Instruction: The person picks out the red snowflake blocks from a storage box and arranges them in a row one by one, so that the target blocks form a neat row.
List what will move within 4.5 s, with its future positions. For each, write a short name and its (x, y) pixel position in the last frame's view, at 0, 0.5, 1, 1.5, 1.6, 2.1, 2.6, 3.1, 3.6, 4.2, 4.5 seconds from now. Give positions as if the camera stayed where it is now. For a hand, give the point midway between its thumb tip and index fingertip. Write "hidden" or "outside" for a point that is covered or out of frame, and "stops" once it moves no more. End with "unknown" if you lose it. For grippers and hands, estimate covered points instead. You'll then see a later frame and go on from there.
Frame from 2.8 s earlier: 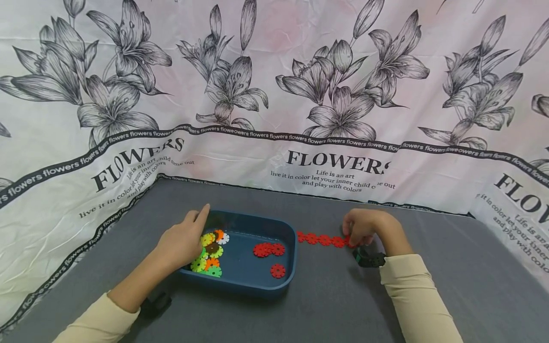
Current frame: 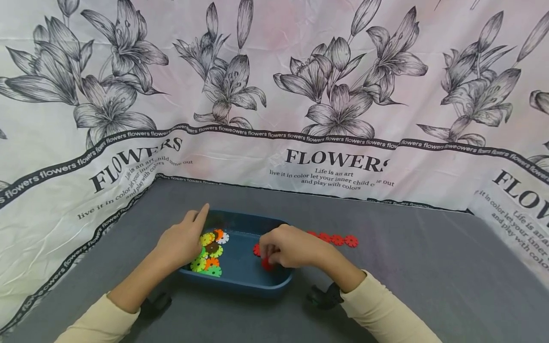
red snowflake block: (269, 264) (275, 246) (290, 240) (317, 238) (324, 239) (356, 241) (364, 241) stops
right hand: (271, 258) (278, 242) (296, 235) (323, 235) (329, 236) (359, 236) (364, 241) stops

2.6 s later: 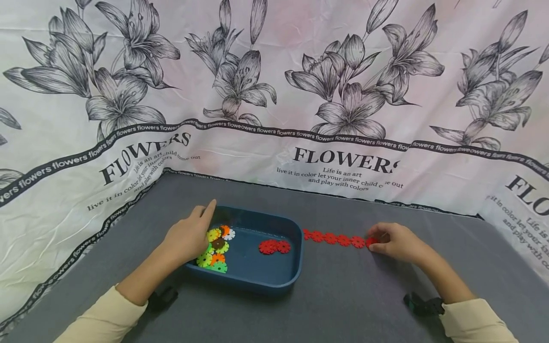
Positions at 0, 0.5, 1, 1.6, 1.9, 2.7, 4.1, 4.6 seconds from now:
right hand: (370, 243) (371, 243) (369, 242) (369, 243) (368, 242) (306, 228) (265, 251) (264, 247)

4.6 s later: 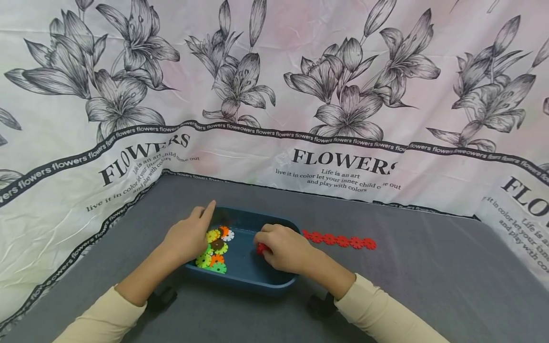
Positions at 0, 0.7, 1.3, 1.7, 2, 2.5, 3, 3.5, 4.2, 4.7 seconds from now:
red snowflake block: (262, 249) (264, 240) (280, 233) (297, 226) (315, 226) (351, 228) (379, 239) (383, 242) stops
right hand: (263, 248) (261, 243) (280, 235) (297, 228) (314, 228) (349, 228) (378, 236) (381, 241) (381, 240) (373, 239)

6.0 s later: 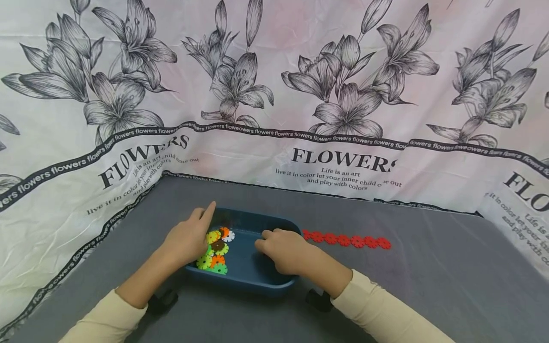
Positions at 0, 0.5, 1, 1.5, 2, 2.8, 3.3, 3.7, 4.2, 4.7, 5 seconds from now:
red snowflake block: (265, 253) (266, 256) (264, 251) (264, 248) (270, 245) (296, 232) (333, 229) (362, 233) (388, 235) (400, 241) (399, 241)
right hand: (270, 253) (271, 255) (266, 254) (265, 251) (271, 246) (297, 233) (333, 231) (360, 233) (387, 233) (400, 243) (399, 242)

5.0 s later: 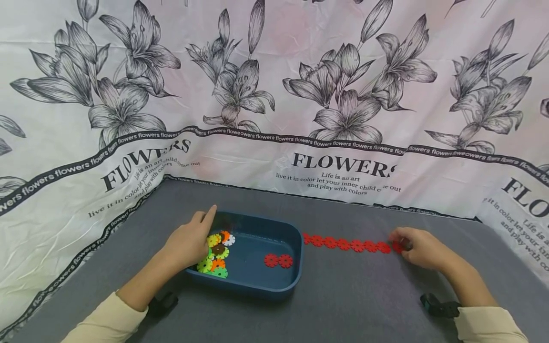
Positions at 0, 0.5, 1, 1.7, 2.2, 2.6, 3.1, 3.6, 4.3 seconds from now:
red snowflake block: (271, 260) (271, 260) (271, 260) (271, 260) (271, 260) (271, 260) (269, 260) (266, 258) (273, 247)
right hand: (399, 247) (396, 247) (393, 249) (396, 246) (367, 236) (312, 242) (271, 260) (269, 258) (276, 242)

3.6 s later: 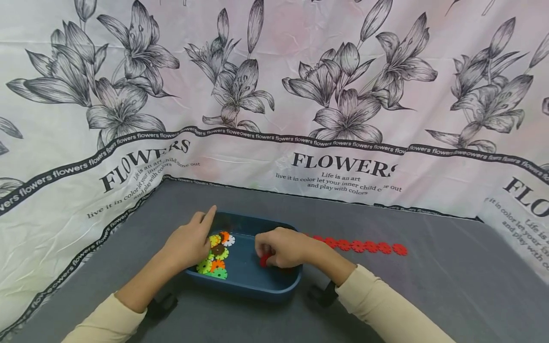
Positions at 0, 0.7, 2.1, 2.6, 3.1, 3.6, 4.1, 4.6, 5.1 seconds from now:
red snowflake block: (266, 259) (272, 248) (336, 231) (376, 230) (413, 245) (411, 248) stops
right hand: (269, 259) (276, 243) (342, 227) (381, 225) (416, 240) (415, 244) (415, 245) (410, 248) (409, 243)

